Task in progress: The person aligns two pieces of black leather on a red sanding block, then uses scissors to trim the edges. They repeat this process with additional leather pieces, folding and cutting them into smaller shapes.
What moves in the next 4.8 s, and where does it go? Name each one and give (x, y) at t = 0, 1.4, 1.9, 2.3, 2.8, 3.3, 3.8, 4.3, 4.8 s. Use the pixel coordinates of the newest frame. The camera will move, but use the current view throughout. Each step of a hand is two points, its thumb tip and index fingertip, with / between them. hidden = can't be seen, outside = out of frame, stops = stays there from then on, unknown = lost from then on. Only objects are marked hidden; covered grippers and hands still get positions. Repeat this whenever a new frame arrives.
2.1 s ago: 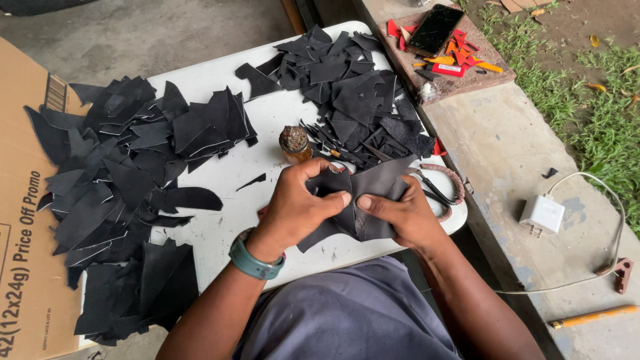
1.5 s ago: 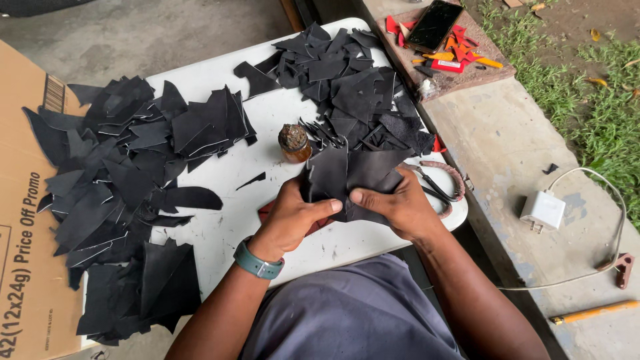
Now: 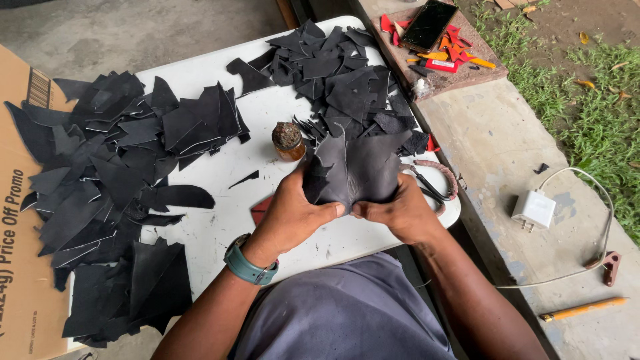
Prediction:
large seamed black leather piece: (352, 172) (329, 180) (330, 175) (331, 179) (334, 172) (353, 181) (351, 184) (352, 201) (343, 179)
left hand: (342, 206)/(336, 170) (320, 199)/(303, 174) (321, 199)/(304, 175) (319, 200)/(302, 176) (321, 208)/(319, 171) (340, 222)/(332, 175) (342, 221)/(340, 192) (339, 217)/(341, 192) (321, 199)/(317, 187)
right hand: (358, 211)/(355, 196) (336, 229)/(330, 202) (332, 214)/(331, 194) (336, 222)/(334, 209) (365, 205)/(365, 181) (359, 217)/(356, 201) (354, 222)/(355, 210) (353, 209)/(353, 195) (359, 193)/(356, 188)

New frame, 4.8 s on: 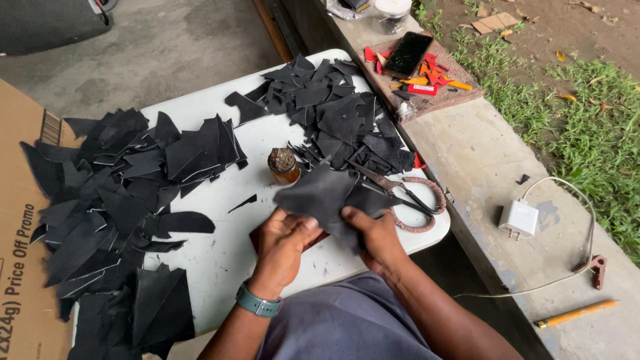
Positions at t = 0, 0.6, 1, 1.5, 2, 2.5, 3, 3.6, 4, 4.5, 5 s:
large seamed black leather piece: (330, 200) (327, 207) (315, 244) (319, 225) (283, 205) (249, 203) (253, 202) stops
scissors with wrapped handles: (398, 192) (398, 192) (398, 192) (398, 192) (394, 195) (407, 197) (347, 242) stops
left hand: (311, 219)/(307, 209) (316, 205)/(304, 178) (309, 248)/(330, 222) (327, 207)/(324, 195) (295, 187)/(306, 180) (277, 175)/(293, 161) (276, 169)/(291, 158) (277, 171)/(291, 159) (276, 172)/(290, 161) (276, 172)/(289, 161) (281, 176)/(294, 163)
right hand: (346, 212)/(343, 207) (338, 237)/(338, 219) (356, 224)/(344, 213) (355, 212)/(342, 210) (417, 213)/(408, 183) (382, 226)/(395, 218) (326, 255)/(339, 251) (324, 250)/(340, 254) (323, 250)/(340, 257) (324, 249)/(341, 260) (329, 257)/(338, 261)

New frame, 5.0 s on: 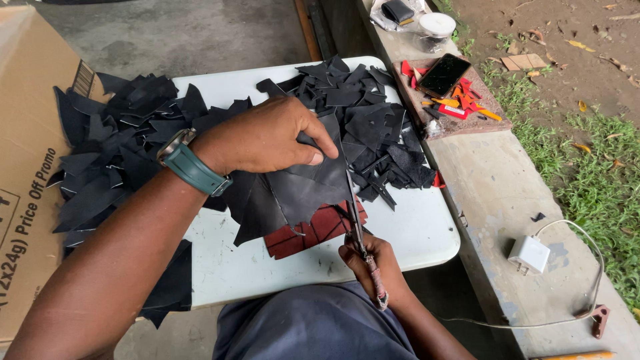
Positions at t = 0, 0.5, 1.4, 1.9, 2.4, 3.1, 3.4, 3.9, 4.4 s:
large seamed black leather piece: (288, 189) (298, 198) (308, 221) (318, 224) (334, 245) (350, 191) (358, 188) (351, 188) (240, 131)
scissors with wrapped handles: (361, 240) (364, 235) (368, 235) (386, 212) (406, 212) (415, 217) stops
small jagged black leather piece: (175, 280) (175, 280) (175, 280) (175, 280) (175, 280) (175, 280) (175, 280) (175, 280) (156, 274)
left hand: (319, 164)/(334, 155) (324, 174)/(339, 165) (337, 201)/(355, 193) (339, 196)/(357, 188) (330, 218)/(329, 159) (337, 228)/(339, 209) (347, 216)/(346, 206) (334, 214)/(336, 199) (226, 137)/(204, 120)
right hand: (342, 254)/(350, 261) (347, 251)/(348, 255) (346, 244)/(345, 245) (370, 235)/(371, 227) (410, 216)/(424, 197) (387, 195)/(380, 193) (362, 211)/(364, 203) (351, 217)/(349, 217) (352, 235)/(355, 212)

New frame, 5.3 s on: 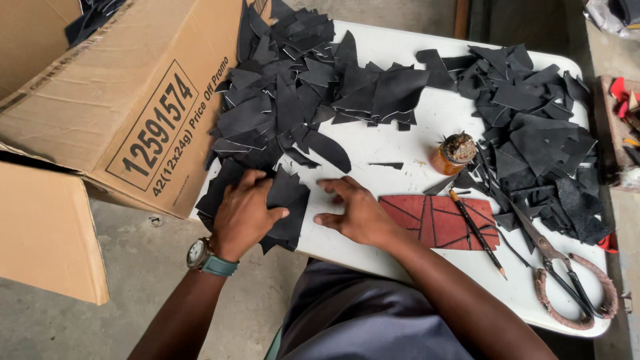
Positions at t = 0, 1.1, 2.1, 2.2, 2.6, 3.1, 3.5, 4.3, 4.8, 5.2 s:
red patterned template: (439, 221) (439, 221) (439, 221) (439, 221) (439, 221) (439, 221) (439, 221) (439, 221) (514, 228) (567, 231)
black pencil: (477, 233) (477, 233) (509, 222) (526, 235) (514, 232) (499, 227) (499, 227) (556, 200) (554, 203) hidden
small smooth black leather piece: (285, 212) (284, 220) (444, 251) (448, 249) (478, 253) (432, 284) (495, 267) (449, 264) (457, 256) (554, 222)
small jagged black leather piece: (285, 198) (282, 200) (469, 222) (475, 213) (513, 234) (479, 224) (436, 213) (457, 228) stops
left hand: (283, 209)/(270, 181) (240, 192)/(257, 177) (439, 239)/(441, 206) (443, 226)/(444, 204) (474, 234)/(478, 216) (449, 215)/(447, 211) (410, 198)/(399, 170) (442, 258)/(442, 252) (451, 248)/(449, 241) (578, 189)/(568, 183)
right hand: (315, 221)/(320, 183) (306, 215)/(314, 199) (518, 253)/(528, 224) (532, 260)/(541, 229) (477, 261)/(495, 214) (452, 273)/(463, 258) (495, 254)/(501, 248) (559, 215)/(556, 195) (494, 229)/(516, 215) (608, 234)/(588, 195)

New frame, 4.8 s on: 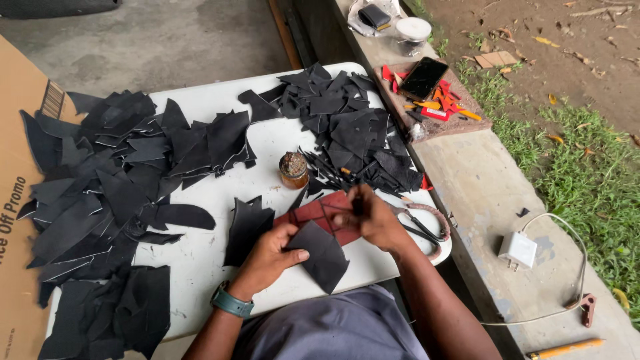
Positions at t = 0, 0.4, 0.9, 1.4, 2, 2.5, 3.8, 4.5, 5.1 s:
red patterned template: (322, 217) (310, 209) (303, 206) (300, 206) (295, 213) (288, 196) (295, 211) (298, 218) (296, 223)
small smooth black leather piece: (320, 255) (353, 196) (360, 202) (362, 203) (357, 202) (336, 185) (337, 197) (343, 206) (341, 208)
left hand: (309, 252)/(308, 246) (343, 169)/(339, 167) (363, 164)/(362, 157) (355, 163)/(350, 158) (340, 210)/(349, 155) (309, 175)/(313, 144) (315, 178)/(318, 160) (324, 175)/(326, 165) (317, 197)/(331, 168)
right hand: (333, 218)/(345, 200) (386, 188)/(366, 166) (395, 193)/(372, 172) (379, 223)/(369, 164) (380, 223)/(363, 165) (361, 232)/(362, 180) (360, 229)/(357, 200) (358, 220)/(356, 217) (359, 225)/(355, 207)

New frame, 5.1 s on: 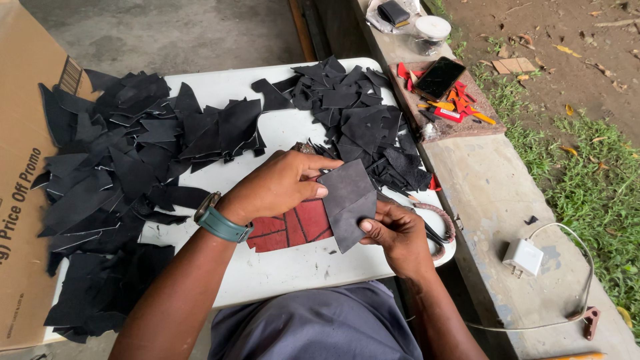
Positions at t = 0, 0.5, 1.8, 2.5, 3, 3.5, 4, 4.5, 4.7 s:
red patterned template: (300, 218) (294, 213) (356, 181) (354, 176) (362, 187) (303, 197) stops
small smooth black leather piece: (348, 204) (337, 197) (409, 199) (399, 197) stops
small jagged black leather piece: (278, 226) (278, 226) (278, 226) (331, 207) (361, 185) stops
left hand: (325, 191)/(341, 164) (313, 184)/(326, 171) (264, 172)/(253, 160) (294, 187)/(291, 183) (328, 166)/(324, 154) (333, 164)/(330, 153) stops
right hand: (364, 223)/(361, 205) (354, 251)/(361, 200) (407, 201)/(412, 184) (396, 200)/(400, 179) (394, 199)/(395, 178) stops

